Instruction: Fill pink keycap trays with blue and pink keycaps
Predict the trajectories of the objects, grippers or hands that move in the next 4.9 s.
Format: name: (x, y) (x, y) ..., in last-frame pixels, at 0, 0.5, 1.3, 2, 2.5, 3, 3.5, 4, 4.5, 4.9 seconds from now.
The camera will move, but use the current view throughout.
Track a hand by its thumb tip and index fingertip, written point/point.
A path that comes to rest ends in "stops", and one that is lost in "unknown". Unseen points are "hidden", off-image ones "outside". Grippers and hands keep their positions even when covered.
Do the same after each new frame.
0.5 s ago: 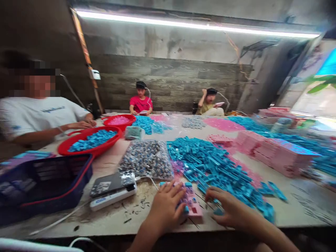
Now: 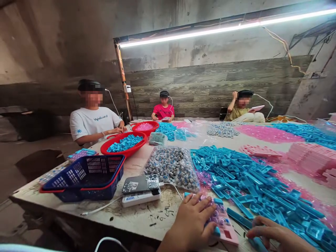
pink tray filled with blue and pink keycaps: (216, 220) (217, 221) (216, 217) (215, 219) (205, 211) (203, 210) (208, 210) (214, 216) (214, 208) (212, 206)
translucent blue keycap: (250, 238) (253, 240) (241, 217) (228, 217) hidden hidden hidden hidden hidden hidden
left hand: (220, 228)/(219, 206) (220, 228)/(218, 207) (216, 224)/(219, 206) (217, 224)/(223, 209) (232, 228)/(226, 220) (228, 222)/(230, 220) (229, 224)/(229, 224) (231, 235)/(226, 201) (226, 221)/(212, 187) (225, 209)/(214, 184)

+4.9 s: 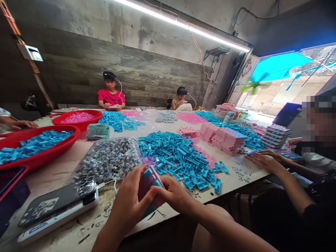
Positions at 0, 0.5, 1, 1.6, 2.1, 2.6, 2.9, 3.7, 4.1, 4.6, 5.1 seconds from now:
pink tray filled with blue and pink keycaps: (148, 188) (149, 195) (142, 202) (154, 194) (132, 205) stops
small blue keycap: hidden hidden hidden hidden hidden hidden hidden hidden (159, 188) (162, 180) hidden
left hand: (156, 187)/(150, 168) (137, 173)/(144, 187) (123, 180)/(141, 190) (161, 212)/(154, 177) (123, 175)/(129, 170) (119, 164)/(121, 161) (118, 162)/(123, 161) (119, 161)/(123, 160) (135, 165)/(136, 163) (153, 187)/(154, 177) (152, 193)/(156, 181)
right hand: (151, 188)/(160, 196) (145, 209)/(155, 206) (143, 216)/(151, 211) (162, 191)/(166, 203) (170, 162)/(162, 158) (169, 161)/(164, 160) (170, 162)/(167, 157) unknown

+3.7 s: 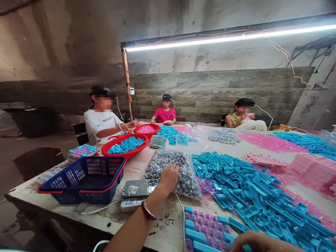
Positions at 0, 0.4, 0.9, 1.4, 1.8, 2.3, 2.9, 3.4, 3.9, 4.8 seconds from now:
pink tray filled with blue and pink keycaps: (208, 232) (208, 232) (208, 232) (208, 232) (203, 216) (202, 217) (213, 217) (209, 218) (200, 212) (197, 210)
small blue keycap: hidden (227, 224) (233, 216) hidden hidden hidden hidden (218, 224) (214, 219) hidden
left hand: (177, 172)/(180, 172) (195, 183)/(195, 180) (220, 218)/(220, 206) (220, 225)/(223, 212) (205, 208)/(212, 208) (208, 212)/(213, 213) (224, 231)/(229, 229) (222, 233)/(218, 227) (217, 242)/(215, 236) (214, 243)/(208, 242)

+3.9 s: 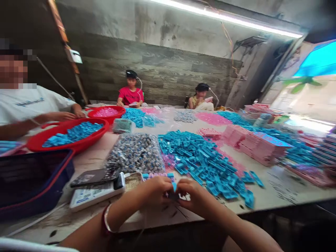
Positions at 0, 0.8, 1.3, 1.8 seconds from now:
left hand: (175, 203)/(174, 199) (173, 204)/(169, 204) (174, 208)/(168, 208) (181, 202)/(173, 178)
right hand: (178, 199)/(176, 199) (175, 201)/(178, 210) unknown

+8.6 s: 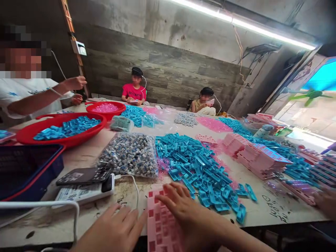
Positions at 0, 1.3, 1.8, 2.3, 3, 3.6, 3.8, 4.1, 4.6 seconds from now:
empty pink keycap tray: (164, 223) (166, 213) (161, 204) (158, 203) (158, 211) (162, 213) stops
left hand: (135, 249)/(152, 215) (150, 220)/(153, 210) (153, 221)/(152, 211) (132, 162)/(137, 160) (154, 191)/(153, 189) (148, 194)/(151, 196) (149, 193)/(151, 196) (153, 192)/(156, 193) (155, 193)/(158, 192)
right hand: outside/(157, 196) (169, 184)/(160, 179) (170, 179)/(163, 179) (168, 200)/(158, 194) (166, 199)/(157, 199) (169, 200)/(157, 197) (171, 198)/(159, 195) (167, 197)/(162, 196) (164, 196)/(165, 198)

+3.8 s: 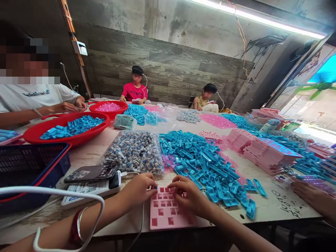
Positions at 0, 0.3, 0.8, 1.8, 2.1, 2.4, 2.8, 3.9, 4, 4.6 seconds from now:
left hand: (156, 190)/(158, 192) (160, 189)/(163, 190) (162, 190)/(165, 189) (163, 192)/(164, 190) (162, 192)/(164, 190) (162, 191)/(164, 190) (161, 194)/(163, 188) (162, 189)/(160, 187) (163, 189)/(160, 188) (162, 190)/(157, 189)
right hand: (178, 194)/(166, 191) (175, 194)/(170, 192) (172, 193)/(172, 194) (175, 193)/(171, 192) (170, 190)/(168, 189) (166, 190)/(163, 188) (164, 192)/(162, 190) (163, 191)/(162, 197) (163, 191)/(163, 197) (161, 190)/(164, 199)

